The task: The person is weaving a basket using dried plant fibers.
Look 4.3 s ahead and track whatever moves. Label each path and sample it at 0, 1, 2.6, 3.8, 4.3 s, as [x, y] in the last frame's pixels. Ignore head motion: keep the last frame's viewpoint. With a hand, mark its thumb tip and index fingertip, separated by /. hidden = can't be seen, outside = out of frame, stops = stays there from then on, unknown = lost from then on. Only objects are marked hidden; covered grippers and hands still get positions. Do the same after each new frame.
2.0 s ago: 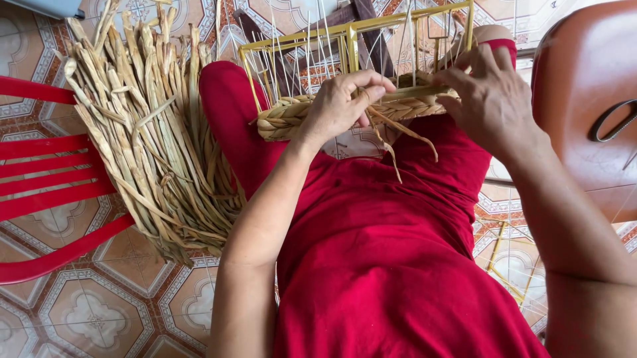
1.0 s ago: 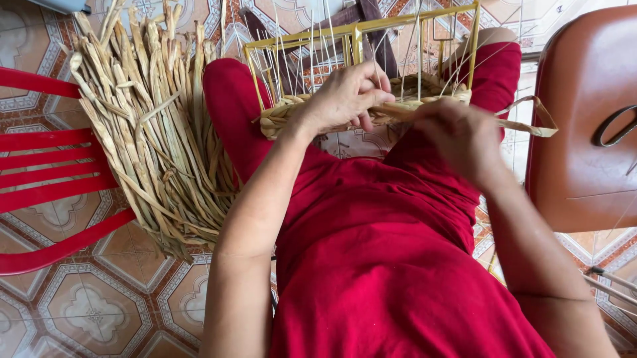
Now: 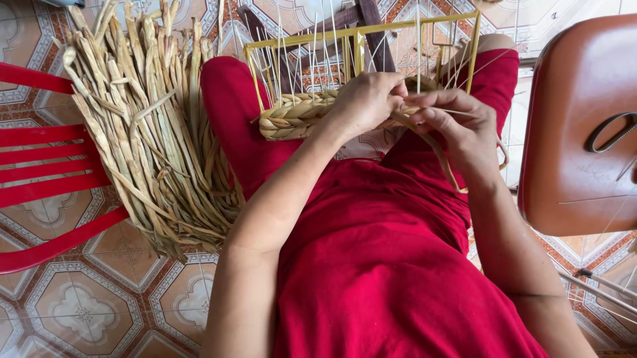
long dried fiber strand: hidden hidden [175, 83] [518, 183] [512, 132]
dried fiber strand with thin tail: [443, 159] [441, 147] [441, 147] [455, 147] [451, 160]
left hand: [400, 98]/[399, 99] [221, 98]/[223, 86] [150, 153]/[164, 152] [389, 109]/[389, 98] [395, 108]/[389, 103]
right hand: [431, 107]/[430, 100] [476, 115]/[472, 107] [385, 139]/[374, 120] unknown

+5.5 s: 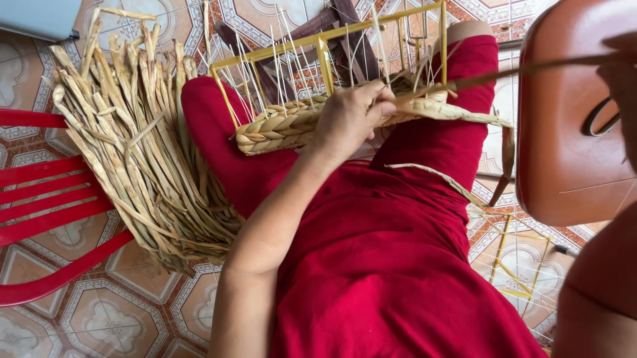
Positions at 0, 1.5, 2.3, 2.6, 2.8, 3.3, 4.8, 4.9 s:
long dried fiber strand: [498, 76] [452, 97] [495, 113] [525, 119] [536, 118] [483, 60] [464, 105] [459, 104]
dried fiber strand with thin tail: [468, 116] [450, 155] [466, 203] [481, 192] [470, 197] [464, 195] hidden hidden
left hand: [393, 108]/[391, 105] [371, 85]/[371, 75] [395, 86]/[387, 79] [405, 108]/[408, 103] [404, 99]/[397, 101] [393, 102]/[395, 78] [411, 103]/[408, 92] [410, 92]/[409, 85]
right hand: [463, 130]/[456, 112] [455, 105]/[464, 91] [411, 119]/[412, 104] [422, 113]/[409, 97] [436, 112]/[425, 89] [429, 81]/[425, 71] [427, 142]/[437, 134] [420, 160]/[423, 149]

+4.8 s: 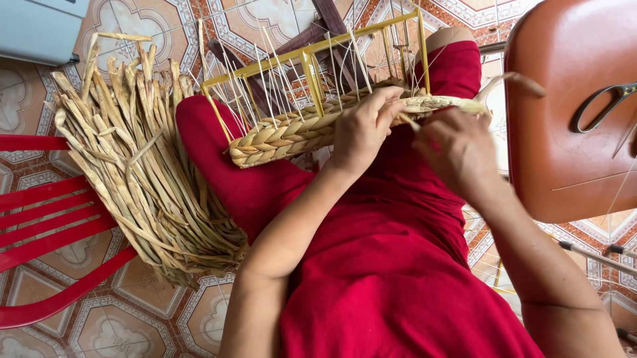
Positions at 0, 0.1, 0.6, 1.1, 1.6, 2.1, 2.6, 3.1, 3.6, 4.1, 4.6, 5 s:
long dried fiber strand: [453, 102] [449, 101] [421, 111] [427, 117] [443, 119] [431, 110] [439, 104] [429, 90] [422, 26] [423, 27] [408, 52] [363, 58]
left hand: [401, 103]/[397, 92] [399, 91]/[398, 85] [405, 90]/[397, 98] [403, 85]/[402, 81] [413, 78]/[415, 81] [418, 82]/[411, 60] [411, 73]/[406, 70] [424, 88]/[418, 91] [415, 78]/[405, 86] [409, 77]/[407, 89] [241, 78]/[243, 61] [228, 117]/[211, 96]
right hand: [418, 141]/[427, 132] [412, 158]/[414, 147] [433, 99]/[430, 96] [469, 59]/[459, 66] [451, 89]/[456, 82] [410, 122]/[435, 94] [414, 120]/[430, 116] [440, 83]/[441, 77] [422, 67]/[429, 54] [434, 75]/[433, 61] [463, 57]/[457, 59] [501, 53]/[494, 57]

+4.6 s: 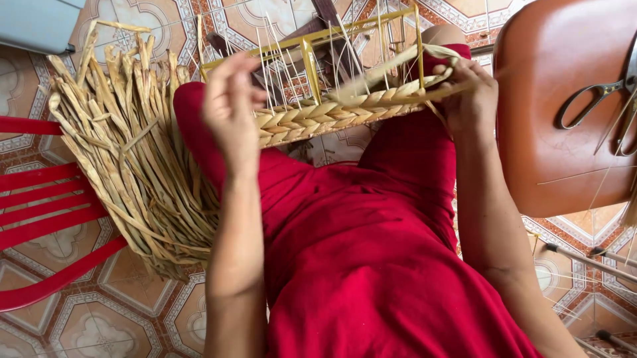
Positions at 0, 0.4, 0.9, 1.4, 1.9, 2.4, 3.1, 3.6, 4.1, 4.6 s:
partly woven basket with gold wire frame: [320, 86] [320, 87] [315, 88] [317, 92] [317, 87] [316, 85] [313, 85] [311, 89] [326, 78] [332, 128]
long dried fiber strand: [403, 60] [361, 65] [362, 80] [456, 82] [478, 65] [486, 82] [541, 90] [526, 53] [490, 15] [404, 141]
left hand: [244, 76]/[246, 60] [228, 115]/[212, 94] [314, 114]/[311, 102] [404, 83]/[394, 73] [394, 71]/[390, 55] [394, 65]/[382, 33] [403, 75]/[416, 65] [418, 79]/[414, 73] [396, 15]/[383, 4] [257, 169]/[255, 159]
right hand: [455, 66]/[450, 68] [490, 63]/[484, 67] [429, 66]/[430, 54] [503, 90]/[491, 79] [552, 73]/[547, 79] [565, 113]/[559, 108] [454, 104]/[449, 99] [432, 76]/[430, 69] [470, 107]/[461, 97] [435, 149]/[408, 119]

